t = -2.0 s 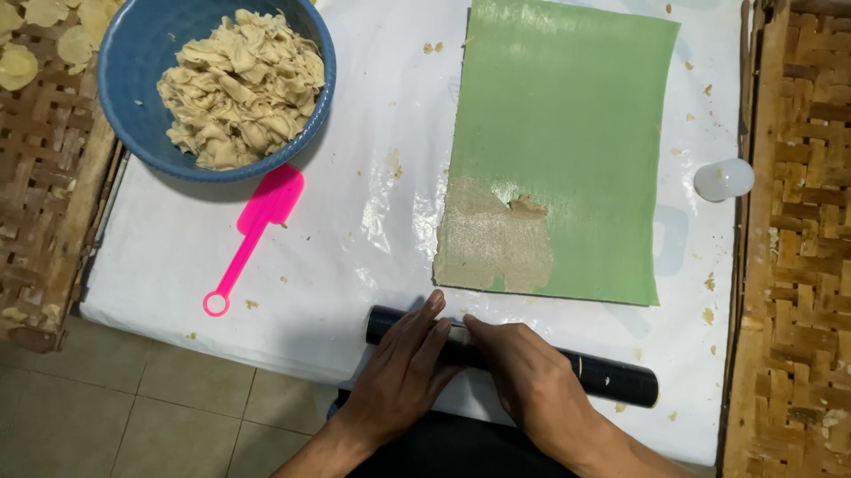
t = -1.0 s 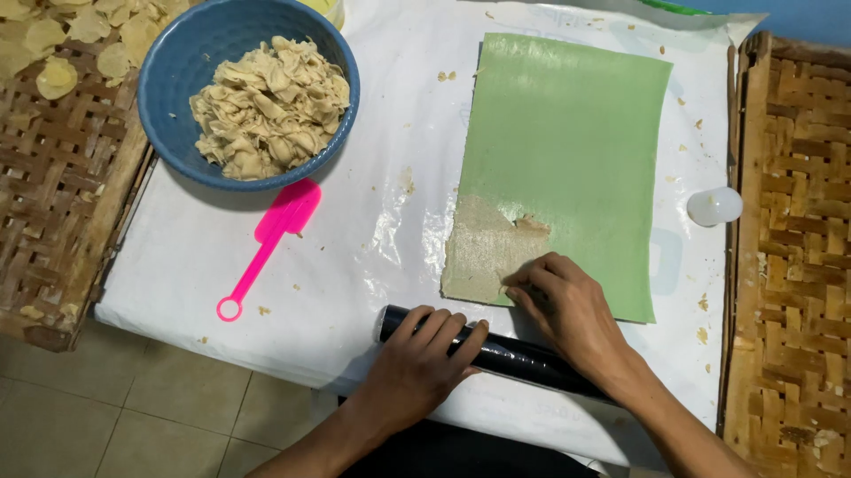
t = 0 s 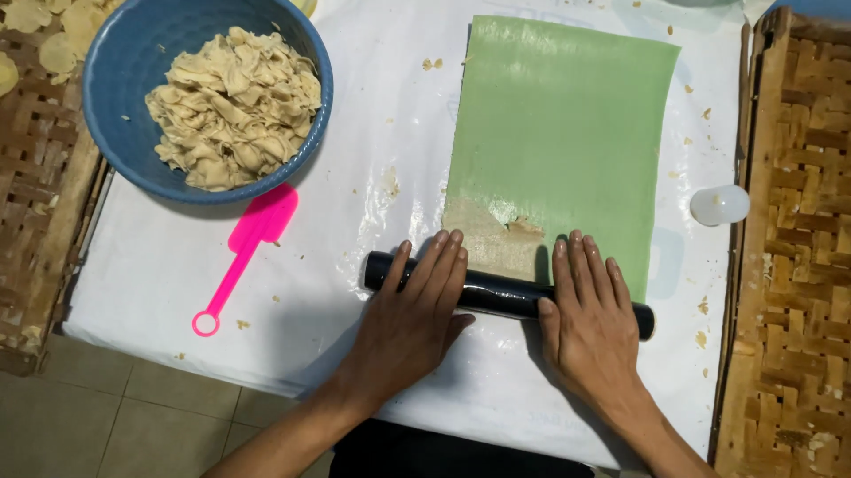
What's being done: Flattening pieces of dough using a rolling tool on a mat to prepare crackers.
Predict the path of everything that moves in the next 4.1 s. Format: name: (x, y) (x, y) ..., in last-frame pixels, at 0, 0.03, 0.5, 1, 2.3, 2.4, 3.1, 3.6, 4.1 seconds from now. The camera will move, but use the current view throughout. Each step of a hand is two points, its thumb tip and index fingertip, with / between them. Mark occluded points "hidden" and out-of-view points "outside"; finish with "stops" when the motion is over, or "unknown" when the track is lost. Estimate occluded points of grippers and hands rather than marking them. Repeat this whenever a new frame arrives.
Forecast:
black rolling pin: (508, 296) (507, 298) (504, 353) (507, 384) (497, 378) (495, 377) (515, 381) (501, 304) (507, 271)
small dough scrap: hidden hidden (464, 319) (464, 319) hidden hidden (545, 282) (540, 279) hidden
left hand: (473, 321)/(460, 254) (471, 326)/(460, 260) (453, 378)/(447, 341) (454, 390)/(438, 353) (459, 390)/(437, 352) (456, 389)/(437, 351) (466, 390)/(448, 348) (489, 336)/(486, 283) (506, 291)/(478, 215)
right hand: (544, 297)/(563, 244) (543, 304)/(562, 251) (538, 400)/(546, 356) (522, 393)/(507, 356) (481, 329)/(457, 301) (464, 325)/(443, 301) (552, 287)/(552, 273) (589, 280)/(584, 249) (569, 246)/(597, 193)

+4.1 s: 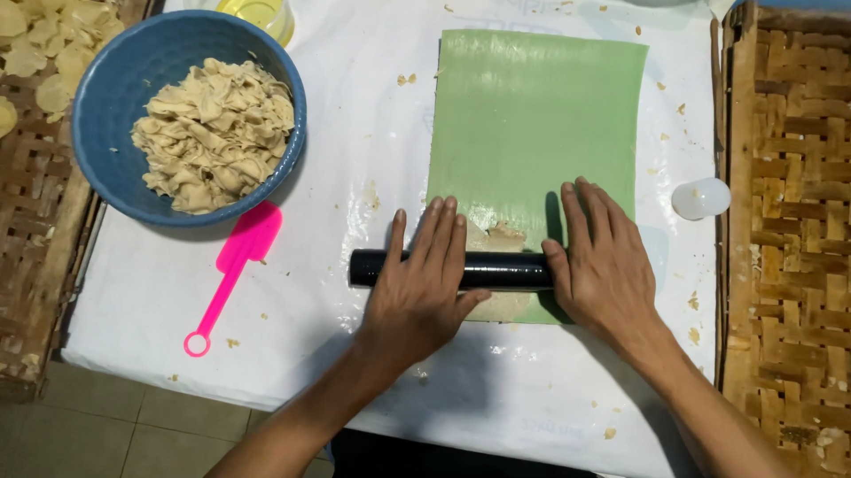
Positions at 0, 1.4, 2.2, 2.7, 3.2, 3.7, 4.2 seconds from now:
black rolling pin: (489, 271) (501, 269) (499, 241) (505, 239) (502, 302) (502, 259) (507, 264)
left hand: (489, 290)/(456, 218) (465, 295)/(463, 256) (477, 255)/(453, 192) (482, 250)/(460, 186) (462, 346)/(453, 304) (467, 284)/(457, 243) (486, 330)/(444, 252)
right hand: (549, 241)/(571, 188) (559, 282)/(562, 244) (537, 245)/(553, 187) (551, 244)/(563, 190) (557, 357)/(560, 315) (547, 239)/(552, 213) (523, 262)/(538, 200)

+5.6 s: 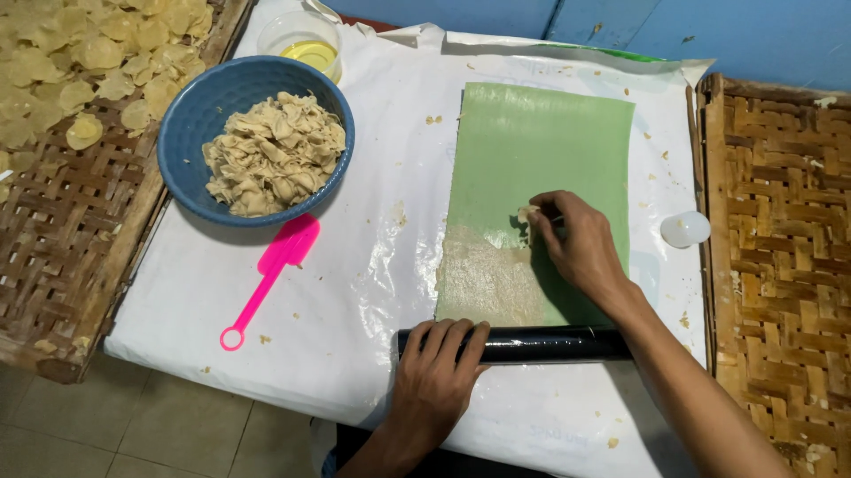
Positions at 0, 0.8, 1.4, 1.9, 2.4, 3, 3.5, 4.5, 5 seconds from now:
black rolling pin: (524, 345) (478, 256) (521, 313) (525, 289) (525, 269) (530, 323) (532, 380) stops
thin dough flap: (528, 216) (544, 303) hidden hidden hidden hidden hidden hidden hidden
left hand: (486, 367)/(484, 325) (423, 307)/(396, 274) (490, 332)/(491, 288) (505, 271)/(485, 223) (508, 290)/(502, 246) (512, 384)/(493, 310) (488, 395)/(475, 353) (489, 400)/(482, 366) (490, 400)/(482, 366)
right hand: (533, 215)/(538, 202) (552, 315)/(548, 294) (594, 304)/(597, 267) (586, 251)/(592, 209) (615, 206)/(610, 191) (571, 340)/(597, 283) (587, 417)/(599, 384) (556, 351)/(527, 334) (526, 346)/(505, 329)

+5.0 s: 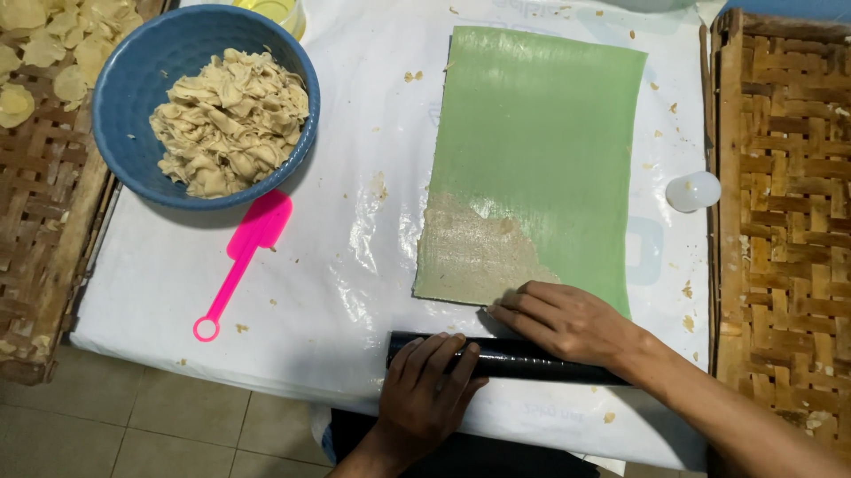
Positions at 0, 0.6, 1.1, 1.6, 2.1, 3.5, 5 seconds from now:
black rolling pin: (527, 360) (532, 360) (531, 364) (509, 356) (512, 356) (534, 360) (544, 283)
lump of dough: hidden hidden hidden (278, 115) (265, 111) (569, 252) hidden
left hand: (483, 379)/(473, 346) (483, 380)/(472, 346) (497, 385)/(483, 350) (490, 376)/(480, 346) (493, 379)/(480, 345) (486, 382)/(474, 351) (532, 303)/(546, 255)
right hand: (520, 321)/(498, 304) (556, 267)/(556, 259) (441, 220)/(440, 178) (285, 118)/(287, 103) (275, 110)/(268, 90) (582, 246)/(565, 230) (615, 262)/(621, 212)

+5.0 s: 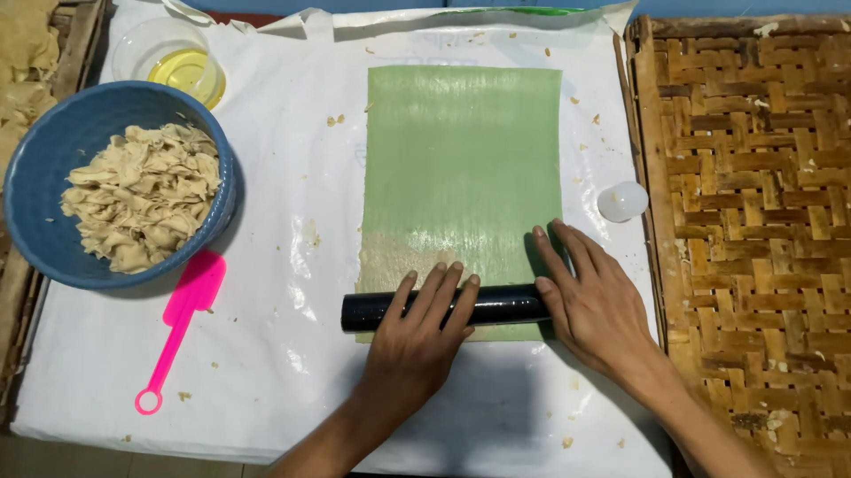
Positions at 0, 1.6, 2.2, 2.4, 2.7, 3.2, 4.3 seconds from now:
black rolling pin: (476, 307) (488, 280) (474, 306) (475, 282) (478, 284) (480, 266) (475, 314)
left hand: (467, 328)/(472, 281) (475, 312)/(467, 262) (473, 326)/(470, 280) (480, 279)/(460, 224) (483, 278)/(456, 219) (482, 245)/(453, 192) (481, 318)/(448, 261)
right hand: (541, 278)/(541, 229) outside/(443, 456) (554, 281)/(559, 234) (551, 230)/(558, 185) (546, 243)/(560, 191) (539, 212)/(560, 163) (547, 289)/(561, 241)

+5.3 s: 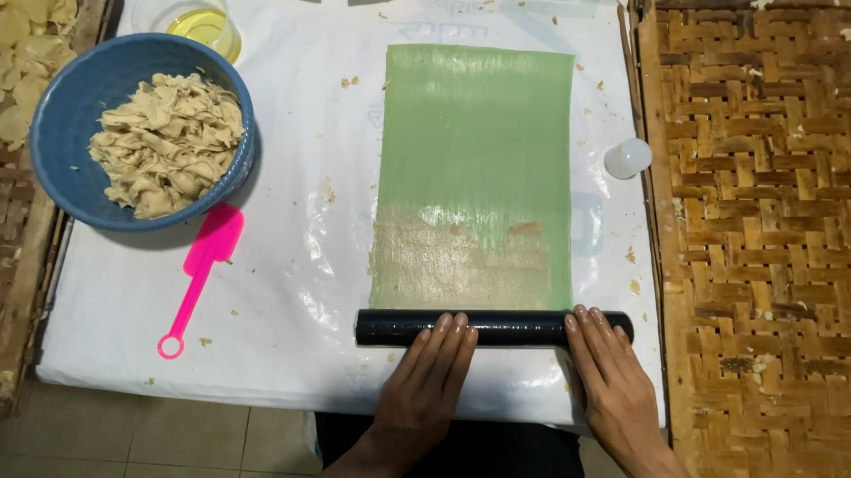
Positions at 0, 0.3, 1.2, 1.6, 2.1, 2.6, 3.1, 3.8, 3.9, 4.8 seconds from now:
black rolling pin: (495, 328) (496, 351) (490, 361) (491, 363) (494, 363) (495, 320) (504, 262) (517, 334) (520, 341) (506, 275)
flat dough scrap: hidden (497, 325) (517, 353) (525, 350) (545, 281) (540, 288) (540, 288) (540, 288) (540, 288) hidden
left hand: (454, 365)/(467, 327) (469, 373)/(453, 329) (466, 379)/(453, 348) (467, 380)/(455, 348) (468, 382)/(455, 348) (472, 345)/(475, 301) (491, 262)/(465, 206) (493, 402)/(484, 354) (493, 391)/(482, 347) (495, 258)/(467, 204)
right hand: (592, 360)/(574, 316) (567, 382)/(581, 355) (545, 358)/(541, 341) (545, 357)/(543, 339) (549, 307)/(544, 283) (591, 296)/(591, 265) (571, 224)/(580, 179) (592, 376)/(602, 331) (595, 380)/(603, 345) (573, 244)/(577, 199)

